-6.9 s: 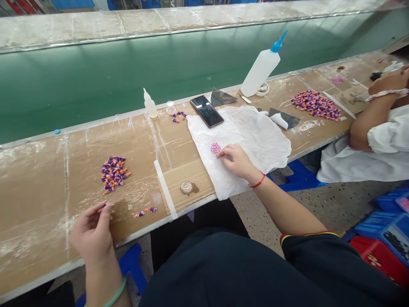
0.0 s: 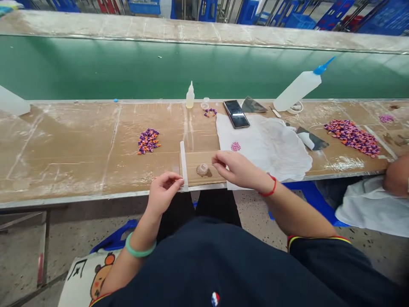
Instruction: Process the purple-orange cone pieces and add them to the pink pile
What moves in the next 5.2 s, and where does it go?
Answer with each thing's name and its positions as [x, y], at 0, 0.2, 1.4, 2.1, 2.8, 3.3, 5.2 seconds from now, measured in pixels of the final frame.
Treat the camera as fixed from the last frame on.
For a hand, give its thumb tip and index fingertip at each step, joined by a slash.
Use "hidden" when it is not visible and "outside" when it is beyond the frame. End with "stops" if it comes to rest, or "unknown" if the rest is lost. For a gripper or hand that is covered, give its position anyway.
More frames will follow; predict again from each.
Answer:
purple-orange cone piece: hidden hidden [188, 185] [191, 187] [191, 187] [192, 187] [170, 181]
left hand: [186, 180]/[181, 182] [186, 179]/[183, 181] [188, 191]/[185, 186] [193, 192]/[189, 190] [193, 192]/[190, 189] [196, 191]/[194, 187] [169, 186]/[169, 185]
right hand: [215, 166]/[216, 170] [214, 168]/[215, 171] [192, 184]/[199, 187] [196, 188]/[201, 191] [197, 186]/[201, 191] [202, 186]/[202, 193] unknown

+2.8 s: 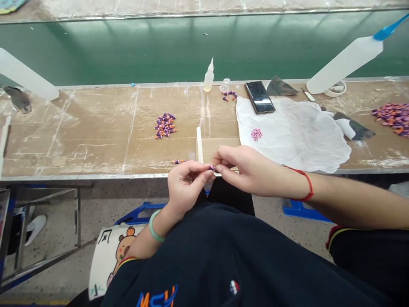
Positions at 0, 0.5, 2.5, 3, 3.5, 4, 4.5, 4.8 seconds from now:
purple-orange cone piece: [212, 169] [212, 170] [187, 164] [169, 155] stops
purple-orange cone piece: hidden hidden hidden hidden [157, 138] [157, 131] [176, 145] [183, 151]
left hand: [215, 173]/[210, 170] [217, 172]/[214, 168] [188, 168]/[186, 168] [172, 155]/[171, 155] [156, 140]/[156, 139] [160, 133]/[157, 132] [178, 144]/[170, 145] [183, 149]/[179, 152]

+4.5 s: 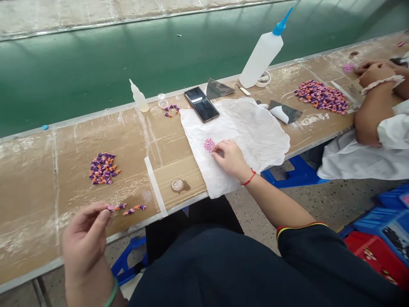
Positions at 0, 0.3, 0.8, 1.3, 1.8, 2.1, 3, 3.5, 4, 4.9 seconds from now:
purple-orange cone piece: [112, 208] [124, 212] [189, 193] [186, 199] [184, 204] [182, 201] [164, 206] [163, 205] [163, 212] [166, 210]
left hand: [111, 209]/[105, 208] [120, 213]/[119, 214] [185, 197]/[189, 202] [181, 203]/[182, 210] [185, 209]/[178, 216] [176, 208]/[176, 216] [162, 215]/[160, 213] [158, 216]/[155, 216] [150, 230]/[152, 223] [154, 229]/[157, 221]
right hand: [214, 153]/[215, 155] [214, 153]/[214, 157] [192, 192]/[194, 201] [186, 201]/[187, 211] [187, 212]/[184, 215] [187, 206]/[189, 212] [182, 183]/[187, 187] [178, 183]/[184, 186] [157, 220]/[167, 221] [167, 219]/[170, 223]

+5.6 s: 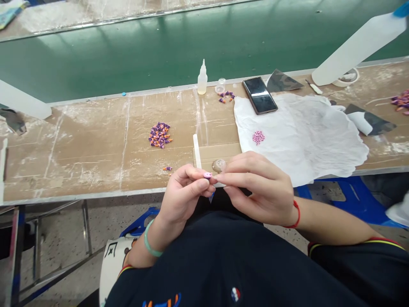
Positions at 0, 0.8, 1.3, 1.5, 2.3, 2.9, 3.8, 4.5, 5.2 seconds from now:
purple-orange cone piece: [207, 176] [212, 177] [217, 180] hidden hidden [166, 165] stops
purple-orange cone piece: hidden hidden hidden hidden hidden [153, 148] [155, 149] [179, 168] [180, 172]
left hand: [213, 183]/[202, 181] [220, 184]/[208, 183] [222, 187]/[216, 189] [222, 186]/[215, 189] [195, 178]/[194, 179] [154, 152]/[156, 152] [151, 151]/[152, 152] [180, 168]/[175, 170] [181, 171]/[178, 172]
right hand: [227, 180]/[219, 185] [240, 189]/[248, 201] [252, 206]/[263, 226] [242, 197]/[244, 209] [244, 178]/[245, 183] unknown

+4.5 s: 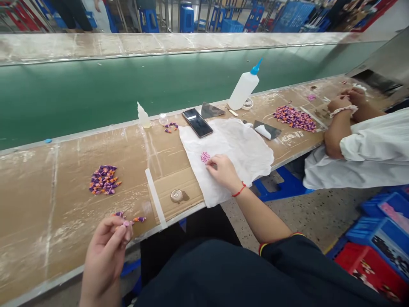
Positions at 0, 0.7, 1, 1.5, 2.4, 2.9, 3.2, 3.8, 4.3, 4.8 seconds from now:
purple-orange cone piece: [127, 223] [130, 226] [128, 227] [129, 228] [199, 194] [217, 180] [220, 178] [214, 174] [212, 174] [210, 177]
left hand: [125, 225]/[122, 227] [129, 227]/[129, 225] [126, 228]/[126, 227] [127, 227]/[127, 226] [203, 189]/[201, 176] [223, 174]/[216, 162] [225, 172]/[218, 163] [219, 169]/[216, 165] [215, 170]/[215, 168] [214, 171]/[214, 171]
right hand: [208, 166]/[208, 168] [205, 165]/[206, 168] [209, 164]/[207, 166] [204, 164]/[203, 166] [210, 171]/[212, 175] [222, 164]/[221, 168] [222, 163]/[223, 163] [216, 163]/[217, 158] [223, 161]/[221, 160] [221, 166]/[216, 168]

